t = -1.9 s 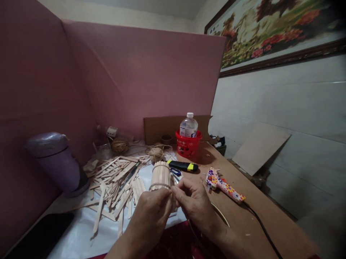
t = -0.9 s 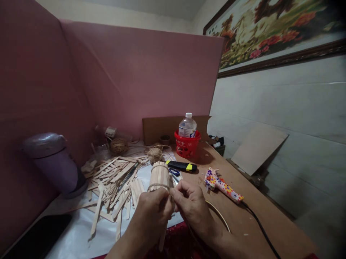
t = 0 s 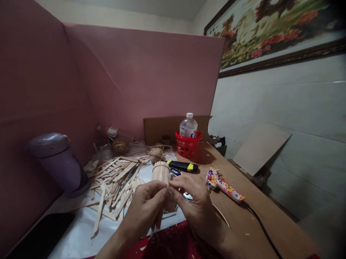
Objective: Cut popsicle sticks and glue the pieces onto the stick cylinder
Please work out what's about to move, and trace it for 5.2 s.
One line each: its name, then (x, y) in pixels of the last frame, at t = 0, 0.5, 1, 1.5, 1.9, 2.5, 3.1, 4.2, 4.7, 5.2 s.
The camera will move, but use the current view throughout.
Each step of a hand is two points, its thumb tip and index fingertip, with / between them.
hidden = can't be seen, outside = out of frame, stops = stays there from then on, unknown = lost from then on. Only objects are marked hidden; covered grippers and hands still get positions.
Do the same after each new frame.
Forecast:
wooden popsicle stick: (161, 210) (166, 198) (167, 191) (168, 195) (166, 195) (167, 192) (168, 193) (176, 196) (168, 190) (170, 191)
left hand: (170, 187)/(172, 198) (172, 192)/(174, 203) (170, 186)/(171, 197) (170, 193)/(172, 205) (171, 189)/(172, 200) (170, 188)/(172, 196) (171, 190)/(173, 201) (174, 197)/(176, 209) (169, 189)/(173, 195) (169, 194)/(173, 205)
right hand: (173, 189)/(167, 186) (174, 194)/(168, 198) (174, 191)/(166, 191) (174, 193)/(170, 197) (191, 168)/(188, 171) (174, 192)/(168, 190) (174, 188)/(170, 192) (180, 182)/(176, 187) (175, 189)/(169, 188) (175, 192)/(170, 195)

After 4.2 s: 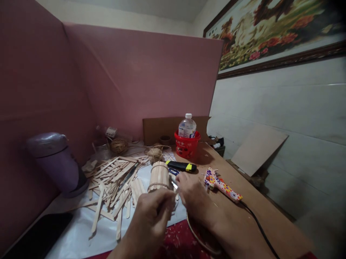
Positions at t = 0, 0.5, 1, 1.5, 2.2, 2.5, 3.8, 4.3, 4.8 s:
wooden popsicle stick: (174, 195) (166, 189) (168, 191) (168, 191) (170, 192) (169, 195) (163, 216) (162, 222) (161, 221)
left hand: (173, 197)/(174, 208) (167, 189)/(171, 194) (168, 193)/(171, 204) (170, 185)/(172, 196) (170, 195)/(170, 208) (168, 189)/(169, 202) (173, 192)/(173, 203) (172, 193)/(169, 208) (166, 183)/(170, 200)
right hand: (179, 181)/(174, 186) (173, 189)/(168, 187) (174, 191)/(168, 194) (179, 175)/(174, 182) (171, 189)/(175, 200) (171, 186)/(173, 197) (173, 186)/(175, 197) (170, 189)/(174, 199) (173, 187)/(174, 198)

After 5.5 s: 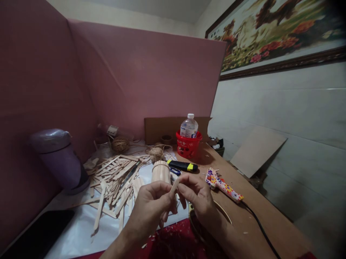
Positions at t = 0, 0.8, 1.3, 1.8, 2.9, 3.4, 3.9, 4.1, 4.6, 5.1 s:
wooden popsicle stick: (170, 196) (176, 198) (174, 191) (174, 190) hidden hidden (163, 134) (160, 145) (141, 159) (142, 178)
left hand: (178, 189)/(178, 197) (176, 185)/(175, 206) (177, 187)/(178, 198) (177, 187)/(177, 199) (167, 135)/(166, 131) (170, 138)/(170, 135) (161, 134)/(160, 136) (159, 145)/(157, 150) (145, 160)/(143, 164) (146, 178)/(145, 184)
right hand: (179, 184)/(176, 189) (185, 170)/(189, 181) (182, 173)/(180, 191) (181, 176)/(179, 196) unknown

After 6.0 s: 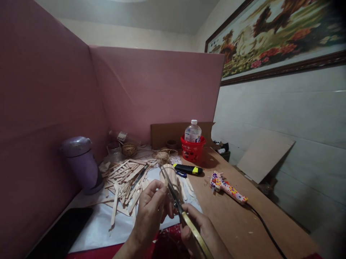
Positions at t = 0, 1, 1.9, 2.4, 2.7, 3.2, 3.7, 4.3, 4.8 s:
right hand: (180, 229)/(173, 219) (183, 230)/(171, 219) (189, 227)/(174, 218) (171, 239)/(173, 215) (178, 232)/(174, 219) (176, 241)/(175, 217) (175, 238)/(175, 214) (178, 241)/(175, 220) (168, 230)/(174, 222)

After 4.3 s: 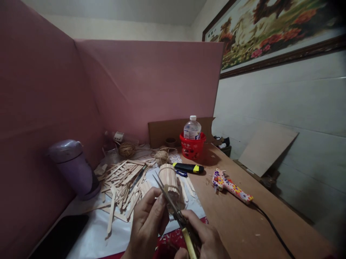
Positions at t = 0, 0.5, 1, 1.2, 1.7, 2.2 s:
gold-handled scissors: (182, 224) (182, 223) (182, 222) (183, 221) (179, 217) (206, 193)
left hand: (164, 194)/(168, 206) (164, 194)/(166, 207) (169, 200)/(172, 214) (169, 198)/(171, 212) (165, 193)/(166, 206) (148, 178)/(150, 186)
right hand: (178, 251)/(175, 227) (167, 241)/(174, 229) unknown

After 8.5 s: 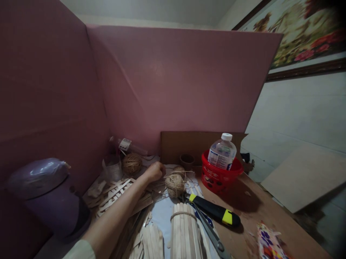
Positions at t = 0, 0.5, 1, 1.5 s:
small cut piece of popsicle stick: hidden (171, 160) outside outside
left hand: (168, 167)/(167, 164) (171, 162)/(171, 157) outside outside

